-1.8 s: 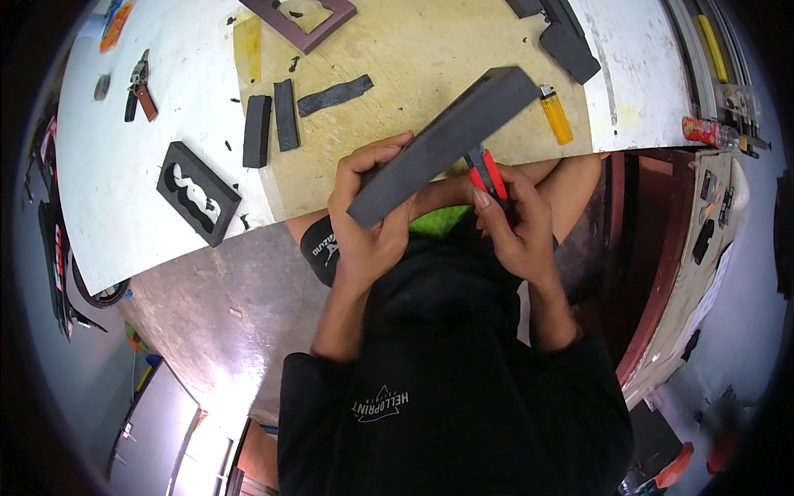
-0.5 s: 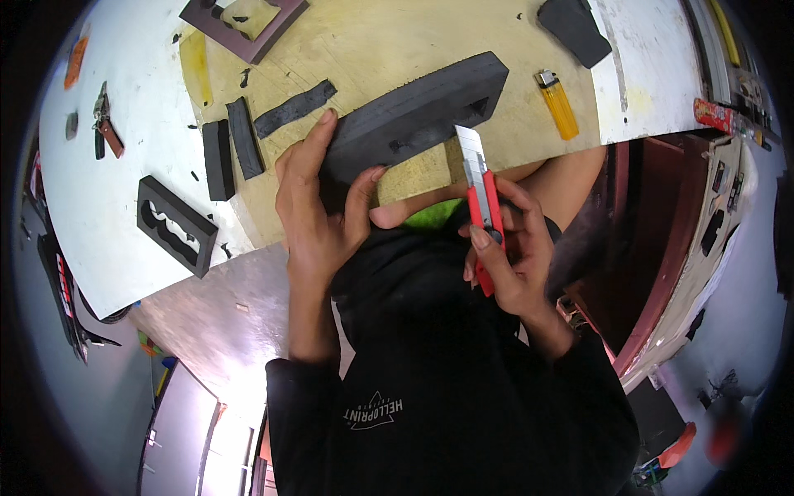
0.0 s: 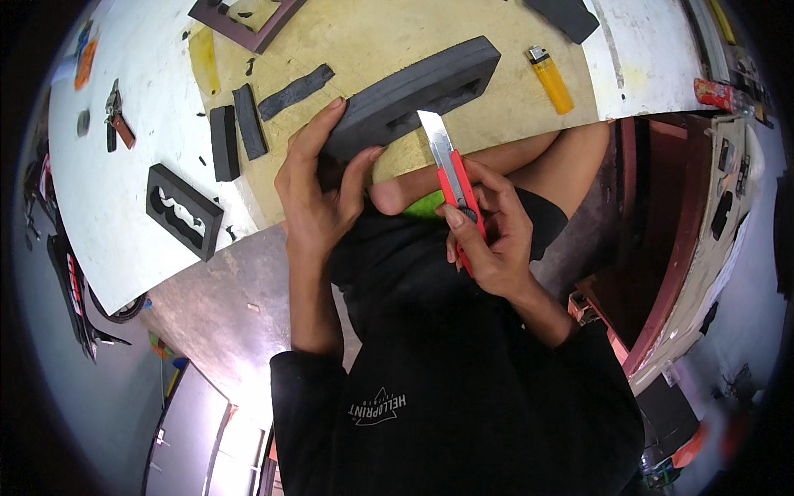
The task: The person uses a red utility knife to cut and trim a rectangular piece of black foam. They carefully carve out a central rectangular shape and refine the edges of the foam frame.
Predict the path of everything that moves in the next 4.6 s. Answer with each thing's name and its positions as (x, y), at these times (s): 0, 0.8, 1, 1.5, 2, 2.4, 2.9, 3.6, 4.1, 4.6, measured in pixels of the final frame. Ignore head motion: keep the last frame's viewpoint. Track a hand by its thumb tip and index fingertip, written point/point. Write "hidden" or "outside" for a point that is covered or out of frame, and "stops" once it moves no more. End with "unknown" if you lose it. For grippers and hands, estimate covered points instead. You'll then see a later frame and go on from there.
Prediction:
black foam block with cutout: (412, 102) (415, 102) (410, 98) (410, 98) (417, 105) (416, 102) (412, 104) (411, 102) (403, 100) (396, 105)
red utility knife: (457, 190) (453, 189) (448, 183) (448, 185) (449, 188) (443, 184) (439, 189) (435, 196) (432, 208) (437, 216)
left hand: (374, 150)/(333, 105) (375, 147)/(337, 104) (373, 145)/(336, 102) (370, 144)/(333, 101) (372, 147)/(336, 109) (371, 145)/(334, 106) (372, 146)/(329, 109) (368, 146)/(324, 106) (371, 147)/(322, 105) (362, 150)/(320, 121)
right hand: (453, 213)/(465, 159) (446, 213)/(456, 161) (443, 209)/(456, 157) (443, 210)/(454, 158) (444, 212)/(453, 160) (439, 211)/(448, 159) (435, 216)/(444, 164) (431, 226)/(438, 173) (427, 230)/(434, 179) (442, 242)/(444, 190)

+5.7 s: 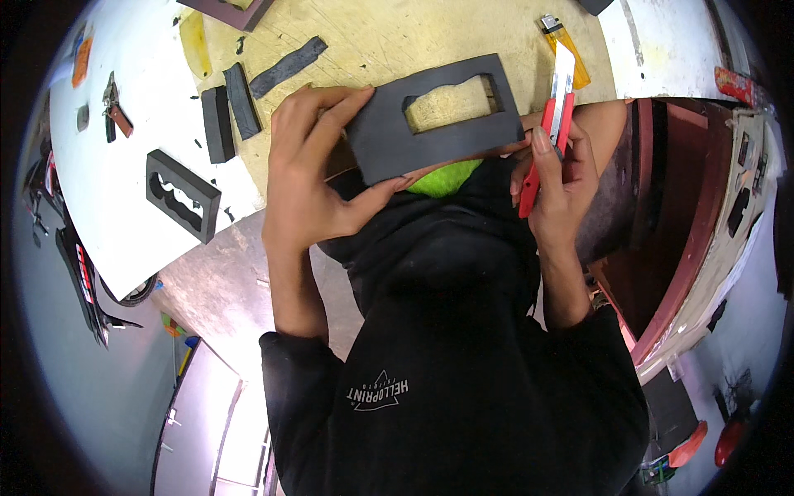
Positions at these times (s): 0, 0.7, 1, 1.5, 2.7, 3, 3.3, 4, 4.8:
black foam block with cutout: (434, 119) (427, 204) (392, 210) (396, 228) (457, 166) (436, 177) (426, 171) (403, 175) (393, 183)
red utility knife: (552, 128) (543, 133) (502, 151) (472, 155) (529, 79) (504, 91) (495, 90) (476, 97) (483, 106)
left hand: (391, 181)/(369, 97) (309, 247)/(271, 111) (360, 171)/(376, 139) (404, 213)/(401, 191) (389, 145)/(371, 114) (438, 150)/(423, 142) (419, 145)/(420, 146) (400, 151)/(400, 148) (408, 159)/(394, 148)
right hand: (532, 134)/(543, 114) (531, 198)/(519, 120) (496, 201)/(483, 134) (460, 238)/(453, 147) (521, 117)/(489, 91) (495, 127)/(467, 86) (470, 133)/(457, 101) (439, 139)/(439, 124) (431, 151)/(442, 113)

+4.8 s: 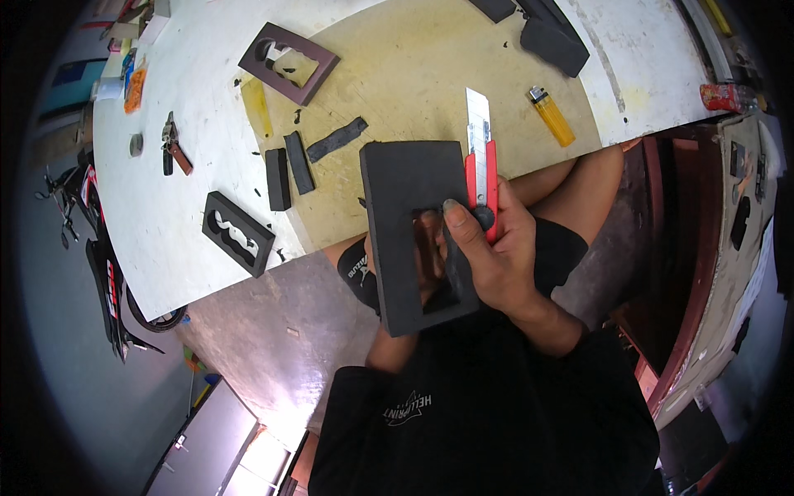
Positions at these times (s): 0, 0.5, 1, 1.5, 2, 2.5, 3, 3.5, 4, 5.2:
black foam block with cutout: (419, 236) (435, 245) (463, 235) (359, 145) (363, 138) (404, 144) (403, 140) (407, 135) (402, 132) (392, 126)
red utility knife: (481, 174) (480, 168) (520, 169) (528, 185) (517, 198) (474, 204) (475, 195) (476, 191) (472, 185) (474, 183)
left hand: (431, 218)/(420, 209) (415, 218)/(379, 173) (404, 227)/(403, 207) (385, 210)/(372, 197) (397, 200)/(374, 191) (398, 201)/(376, 188) (399, 199)/(375, 184) (399, 196)/(375, 179) (396, 194)/(371, 177) (393, 186)/(368, 170)
right hand: (444, 210)/(453, 181) (466, 197)/(455, 184) (548, 171)/(495, 162) (546, 195)/(513, 183) (520, 221)/(512, 190) (491, 226)/(481, 189) (493, 219)/(481, 182) (498, 217)/(485, 182) (496, 208)/(481, 173) (494, 206)/(481, 170)

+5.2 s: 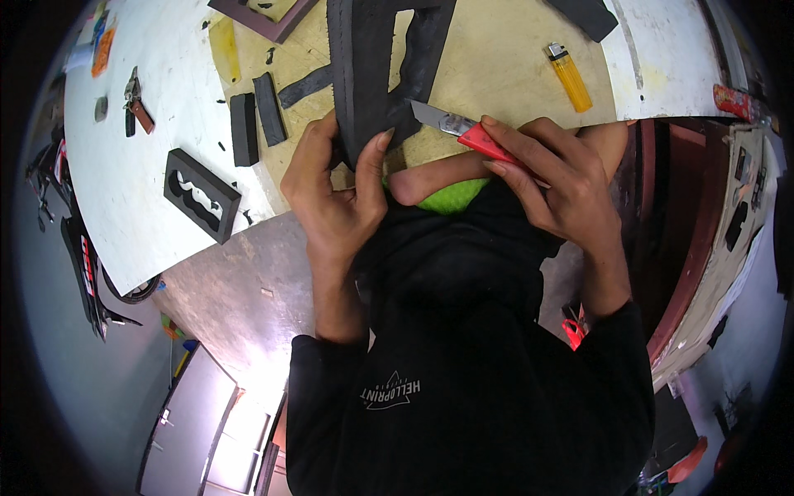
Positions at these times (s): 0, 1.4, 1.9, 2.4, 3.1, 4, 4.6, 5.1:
black foam block with cutout: (385, 64) (401, 65) (401, 66) (415, 64) (416, 67) (416, 74) (424, 68) (390, 66)
red utility knife: (479, 138) (492, 142) (487, 133) (494, 132) (489, 123) (496, 128) (495, 147) (540, 119)
left hand: (381, 136)/(352, 115) (385, 135)/(358, 115) (387, 136)/(359, 112) (390, 135)/(367, 112) (393, 136)/(373, 111) (396, 138)/(373, 114) (396, 136)/(372, 112) (373, 142)/(352, 122)
right hand: (500, 167)/(490, 123) (515, 170)/(505, 127) (510, 161)/(499, 119) (515, 160)/(503, 117) (511, 154)/(499, 114) (516, 145)/(500, 133) (512, 145)/(488, 145) (539, 133)/(528, 110)

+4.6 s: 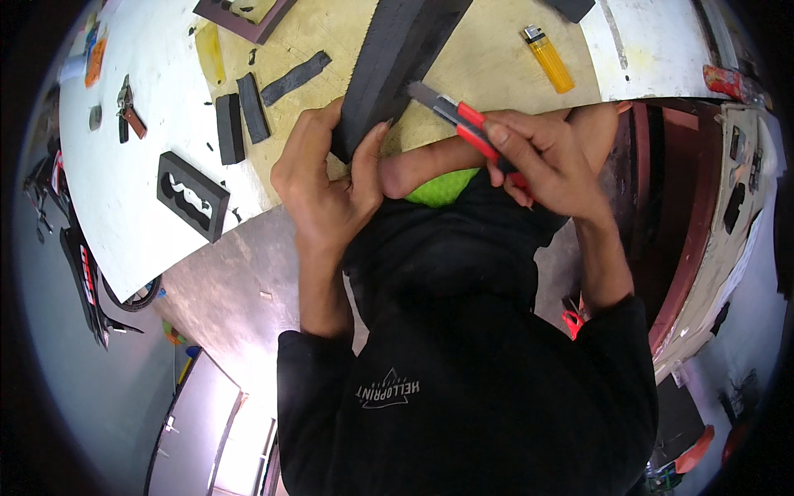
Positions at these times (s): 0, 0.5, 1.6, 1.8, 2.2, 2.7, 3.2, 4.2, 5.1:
black foam block with cutout: (399, 57) (365, 58) (470, 207) (468, 200) (469, 215) (461, 220) (470, 212) (422, 237) (423, 225)
red utility knife: (475, 131) (521, 102) (466, 51) stops
left hand: (375, 125)/(350, 103) (353, 132)/(330, 113) (408, 238)/(419, 244) (425, 248)/(433, 256) (418, 264)/(438, 273) (422, 265)/(431, 269) (411, 258)/(407, 263) (414, 247)/(403, 228) (409, 228)/(403, 215)
right hand: (491, 128)/(469, 131) (520, 115)/(509, 94) (431, 170)/(436, 125) (429, 170)/(421, 154) (436, 178)/(423, 172) (427, 195)/(428, 186) (429, 221)/(433, 212) (451, 268)/(432, 261) (440, 258)/(437, 249)

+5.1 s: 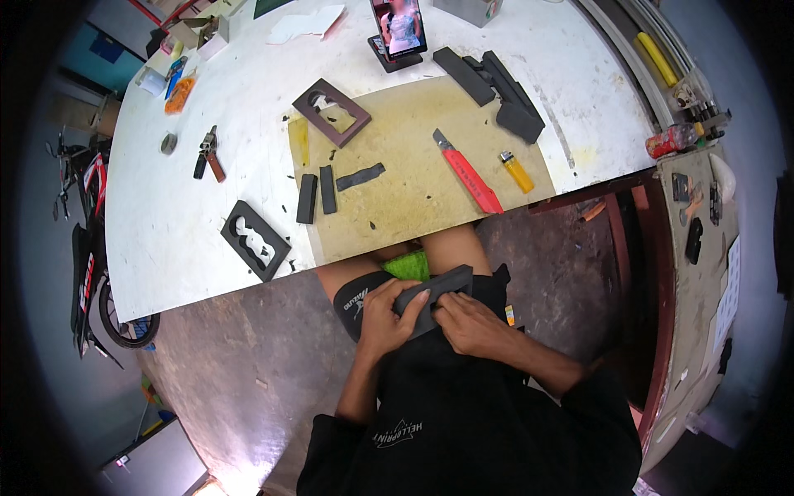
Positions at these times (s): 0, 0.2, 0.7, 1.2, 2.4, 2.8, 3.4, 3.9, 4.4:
black foam block with cutout: (433, 295) (427, 292) (427, 273) (437, 247) (445, 241) (400, 210) (386, 201) (386, 202) (387, 193)
red utility knife: (466, 171) (466, 171) (466, 171) (466, 171) (466, 171) (466, 171) (455, 159) (490, 179) (519, 181)
left hand: (423, 293)/(419, 286) (418, 292)/(411, 285) (389, 268)/(393, 254) (394, 251)/(365, 221) (337, 253)/(369, 191) (389, 222)/(332, 195) (350, 210)/(324, 187) (354, 212)/(328, 192) (367, 225)/(344, 220)
right hand: (445, 324)/(442, 317) (440, 316)/(437, 307) (509, 270)/(511, 256) (487, 263)/(497, 227) (493, 260)/(496, 250) (493, 185)/(492, 160) (459, 175)/(462, 146) (503, 177)/(496, 162) (569, 199)/(491, 170)

